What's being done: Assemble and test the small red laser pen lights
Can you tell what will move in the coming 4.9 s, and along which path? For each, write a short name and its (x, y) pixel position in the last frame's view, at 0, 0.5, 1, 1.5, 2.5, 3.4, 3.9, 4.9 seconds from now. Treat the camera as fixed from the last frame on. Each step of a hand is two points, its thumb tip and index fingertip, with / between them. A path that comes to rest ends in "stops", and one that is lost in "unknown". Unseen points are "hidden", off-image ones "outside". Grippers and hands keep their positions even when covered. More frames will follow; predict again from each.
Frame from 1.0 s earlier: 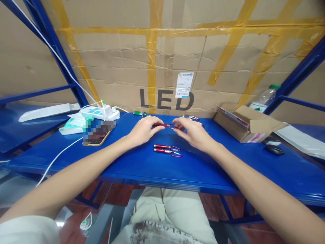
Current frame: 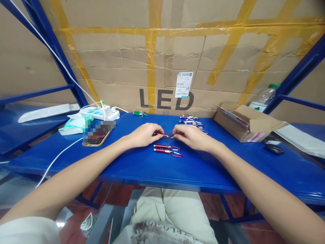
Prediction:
red laser pen with clip: (165, 136) (165, 140) (165, 140) (166, 141) (163, 144) (160, 141) (161, 140) (165, 140)
red laser pen with clip: (162, 150) (162, 150) (162, 150) (162, 150) (164, 150) (163, 147) (164, 145) (169, 131)
left hand: (163, 135)/(164, 136) (162, 140)/(163, 139) (163, 139)/(163, 140) (164, 140)/(164, 141) (165, 153)/(165, 144) (164, 149)/(165, 142) (166, 147)/(165, 140) (164, 145)/(164, 140)
right hand: (176, 135)/(175, 137) (175, 137)/(176, 141) (177, 139)/(173, 141) (175, 142)/(173, 143) (175, 138)/(176, 142) (184, 124)/(182, 127) (167, 146)/(168, 145) (171, 134)/(172, 133)

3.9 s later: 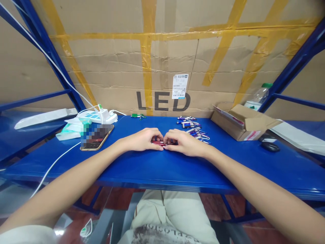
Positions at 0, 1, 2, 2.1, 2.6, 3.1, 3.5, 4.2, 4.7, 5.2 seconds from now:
red laser pen with clip: (162, 146) (166, 133) (170, 131) (170, 130) (170, 129) (170, 130) (170, 130) (168, 134) (164, 149) (166, 153)
left hand: (164, 149)/(163, 142) (162, 146)/(162, 142) (135, 99)/(155, 108) (136, 100)/(156, 108) (138, 102)/(158, 110) (138, 101)/(158, 110) (138, 100)/(158, 110) (140, 102)/(158, 113) (145, 105)/(158, 115) (147, 106)/(159, 116)
right hand: (165, 148)/(166, 146) (168, 135)/(169, 135) (168, 134)/(164, 134) (169, 132)/(165, 133) (170, 131)/(165, 132) (170, 132)/(166, 134) (170, 132)/(166, 133) (167, 138)/(162, 135) (165, 153)/(170, 150) (164, 145)/(163, 146)

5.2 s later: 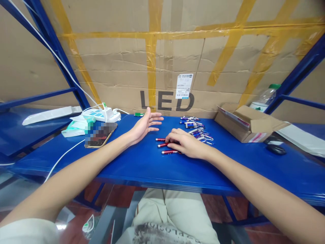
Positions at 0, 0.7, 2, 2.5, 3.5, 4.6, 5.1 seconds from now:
red laser pen with clip: (162, 140) (173, 126) (173, 134) (172, 134) (169, 145) (169, 149) (172, 151)
left hand: (151, 105)/(162, 115) (144, 100)/(159, 109) (143, 101)/(162, 110) (142, 101)/(163, 110) (145, 101)/(163, 112) (143, 102)/(156, 111) (143, 102)/(157, 112)
right hand: (167, 144)/(166, 145) (176, 126)/(171, 126) (170, 136)/(172, 141) (170, 135)/(174, 142) (168, 146)/(171, 146) (165, 147)/(166, 150) (167, 144)/(166, 145)

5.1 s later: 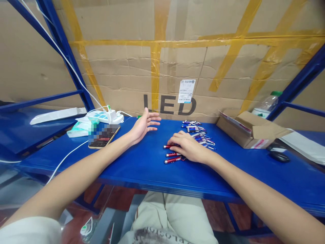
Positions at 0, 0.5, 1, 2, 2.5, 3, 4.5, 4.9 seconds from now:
red laser pen with clip: (169, 146) (174, 135) (173, 136) (173, 136) (173, 137) (172, 138) (171, 147) (174, 149)
left hand: (147, 106)/(159, 115) (147, 105)/(161, 115) (149, 106)/(163, 116) (149, 105)/(165, 116) (147, 105)/(164, 115) (147, 105)/(164, 115) (174, 153)/(162, 145) (176, 160)/(171, 147)
right hand: (169, 147)/(168, 148) (173, 138)/(169, 139) (172, 138)/(168, 140) (172, 139)/(166, 137) (173, 140)/(166, 138) (172, 141)/(166, 139) (172, 146)/(171, 148) (175, 144)/(172, 145)

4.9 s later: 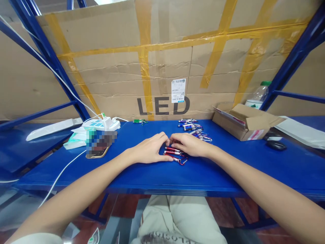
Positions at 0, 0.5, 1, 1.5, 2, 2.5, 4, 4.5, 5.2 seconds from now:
red laser pen with clip: (172, 153) (170, 151) (153, 137) (137, 127) (137, 125) (137, 125) (138, 125) hidden hidden
red laser pen with clip: (172, 150) (170, 149) (153, 136) (137, 126) (137, 123) (137, 123) (138, 123) hidden hidden
red laser pen with clip: (172, 158) (170, 153) (153, 139) (136, 129) (137, 126) (137, 126) (138, 126) hidden hidden
left hand: (175, 161)/(168, 148) (174, 157)/(175, 150) (156, 140)/(155, 137) (137, 128)/(138, 125) (136, 125)/(137, 122) (137, 124)/(136, 124) (134, 125)/(135, 124) (144, 126)/(142, 125) (147, 130)/(145, 131)
right hand: (172, 144)/(170, 146) (176, 136)/(174, 140) (177, 137)/(174, 139) (175, 139)/(173, 141) (174, 140)/(173, 141) (173, 140)/(172, 141) (171, 144)/(169, 143) (172, 143)/(167, 142) (198, 127)/(195, 128)

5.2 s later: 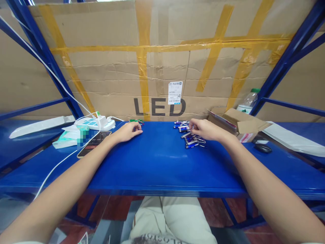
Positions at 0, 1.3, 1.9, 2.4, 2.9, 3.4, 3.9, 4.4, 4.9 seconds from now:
blue laser pen with clip: (186, 136) (186, 135) (179, 141) (174, 142) (174, 142) (174, 142) (174, 142) (171, 142) (166, 144)
blue laser pen with clip: (192, 143) (192, 143) (192, 143) (188, 146) (173, 146) (173, 146) (173, 146) (173, 146) (166, 148)
blue laser pen with clip: (184, 129) (184, 129) (184, 129) (184, 129) (179, 128) (169, 131) (170, 133) (170, 139) (165, 142)
left hand: (143, 131)/(140, 131) (143, 131)/(141, 131) (144, 131)/(142, 132) (146, 132)/(143, 133) (149, 134)/(147, 134) (150, 135)/(149, 135) (149, 134)/(148, 135) (148, 134)/(147, 135) (151, 134)/(149, 136)
right hand: (193, 129)/(190, 130) (192, 136)/(191, 138) (179, 140)/(180, 142) (187, 148)/(190, 146) (178, 127)/(174, 126) (177, 130)/(167, 129) (174, 132)/(168, 132) (172, 137)/(168, 139) (167, 149)/(165, 143)

